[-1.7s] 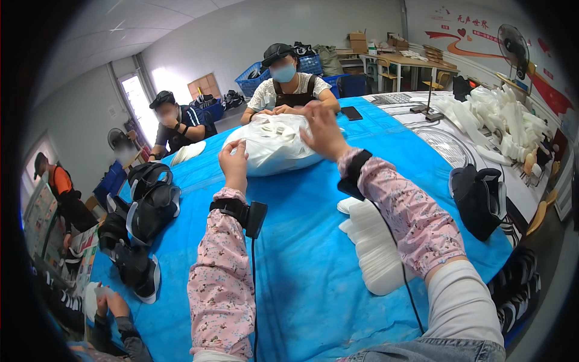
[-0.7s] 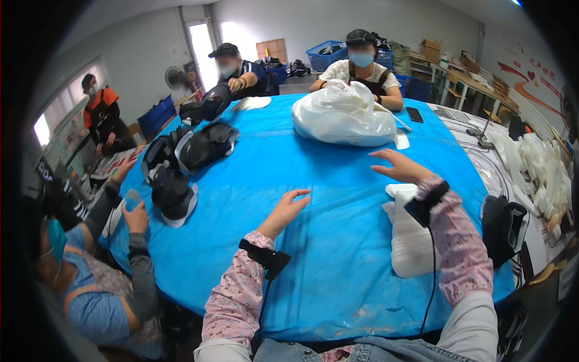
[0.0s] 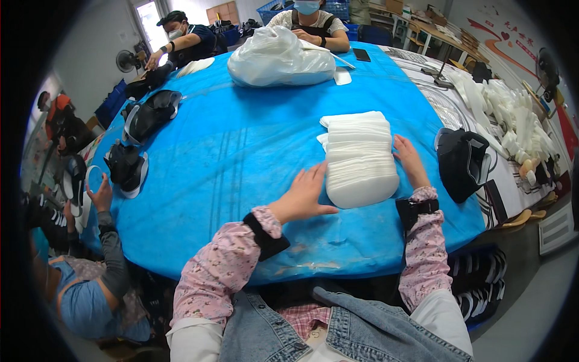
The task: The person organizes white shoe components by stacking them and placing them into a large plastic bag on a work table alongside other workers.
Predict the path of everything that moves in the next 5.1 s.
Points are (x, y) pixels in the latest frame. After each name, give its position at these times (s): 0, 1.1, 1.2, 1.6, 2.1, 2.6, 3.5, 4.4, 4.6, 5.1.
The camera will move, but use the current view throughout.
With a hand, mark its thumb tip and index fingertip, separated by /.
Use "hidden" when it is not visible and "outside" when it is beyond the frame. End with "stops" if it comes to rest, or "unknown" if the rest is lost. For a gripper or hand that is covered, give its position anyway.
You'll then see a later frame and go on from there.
bundle of white insoles: (361, 177) (365, 171) (363, 171) (364, 167) (363, 167) (361, 161) (358, 169) (289, 21) (276, 35) (259, 55)
left hand: (333, 206)/(325, 162) (348, 186)/(344, 138) (348, 187)/(344, 138) (349, 182)/(347, 135) (347, 183)/(349, 146) (350, 184)/(344, 139) (345, 190)/(338, 144) (259, 55)/(246, 46) (246, 66)/(236, 62) (231, 59)/(231, 62)
right hand: (398, 137)/(392, 136) (375, 187)/(373, 145) (373, 186)/(372, 144) (373, 182)/(372, 144) (372, 185)/(378, 155) (372, 184)/(376, 142) (376, 188)/(380, 159) (291, 41)/(308, 29) (284, 51)/(295, 35) (261, 50)/(258, 46)

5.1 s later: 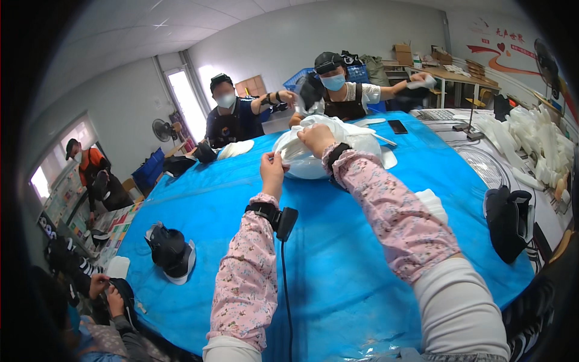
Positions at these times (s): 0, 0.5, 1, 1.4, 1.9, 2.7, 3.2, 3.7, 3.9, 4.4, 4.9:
large white plastic bag: (324, 148) (318, 151) (320, 147) (320, 153) (320, 153) (324, 164) (322, 160) (319, 159) (326, 154) (327, 149) (326, 148)
left hand: (275, 153)/(275, 155) (270, 158)/(273, 158) (271, 161)/(269, 160) (281, 187)/(278, 185) (304, 248)/(309, 242) (304, 211)/(294, 200) (286, 200)/(289, 208) (277, 180)/(282, 182) (281, 159)/(285, 153) (274, 139)/(279, 140) (278, 143)/(282, 146)
right hand: (304, 141)/(300, 137) (322, 155)/(326, 140) (363, 112)/(362, 108) (388, 175)/(385, 164) (417, 227)/(415, 224) (419, 229)/(418, 227) (411, 233)/(410, 231) (409, 234)/(407, 232) (416, 235)/(414, 233) stops

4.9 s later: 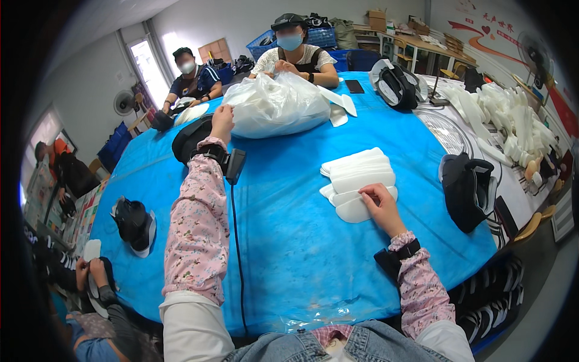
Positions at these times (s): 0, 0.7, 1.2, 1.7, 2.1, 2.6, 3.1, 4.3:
left hand: (229, 104)/(233, 107) (284, 119)/(263, 97) (283, 116)/(262, 101) (285, 117)/(260, 98) stops
right hand: (365, 197)/(363, 193) (365, 203)/(364, 201) (364, 204)/(362, 200) (366, 205)/(364, 202) (416, 174)/(411, 175) (417, 179)/(418, 181) (418, 179)/(418, 182) unknown

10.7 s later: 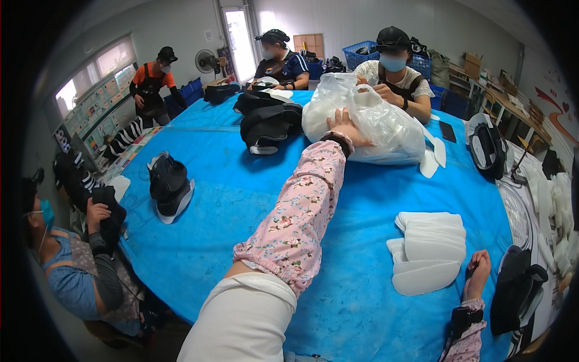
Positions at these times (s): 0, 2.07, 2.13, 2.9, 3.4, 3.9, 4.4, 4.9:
right hand: (479, 255)/(478, 260) (479, 254)/(478, 259) (479, 255)/(478, 260) (478, 255)/(478, 259) (479, 255)/(478, 260) (484, 255)/(484, 259) (524, 213)/(524, 238) (537, 217)/(528, 249)

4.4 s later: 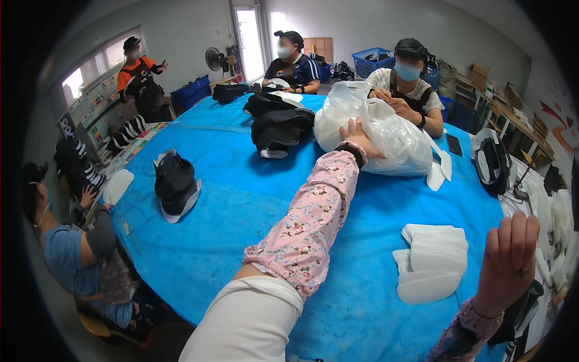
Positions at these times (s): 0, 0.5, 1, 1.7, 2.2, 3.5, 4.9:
right hand: (525, 231)/(524, 254) (536, 236)/(527, 264) (522, 241)/(514, 270) (530, 240)/(527, 238) (528, 234)/(531, 227) (538, 236)/(545, 198) outside

